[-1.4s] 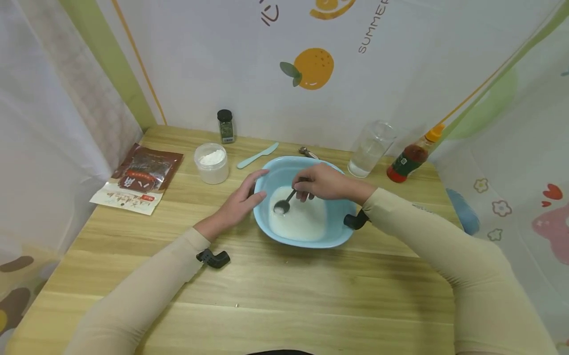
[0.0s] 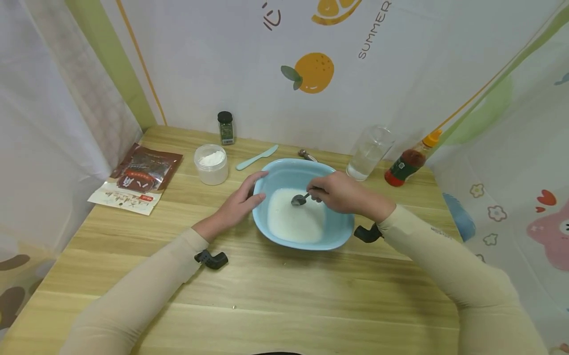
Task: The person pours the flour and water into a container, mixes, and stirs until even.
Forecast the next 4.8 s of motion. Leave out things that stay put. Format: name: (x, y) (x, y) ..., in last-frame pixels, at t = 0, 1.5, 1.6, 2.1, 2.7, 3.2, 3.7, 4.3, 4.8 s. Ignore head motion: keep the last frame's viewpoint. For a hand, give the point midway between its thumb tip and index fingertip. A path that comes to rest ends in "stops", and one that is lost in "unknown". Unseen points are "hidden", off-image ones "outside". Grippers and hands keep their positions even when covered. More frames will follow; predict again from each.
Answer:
dark metal spoon: (306, 196) (360, 188) (362, 187) (380, 189) (380, 197) (375, 204) stops
right hand: (310, 195) (374, 191) (379, 190) (394, 192) (388, 201) (380, 219) stops

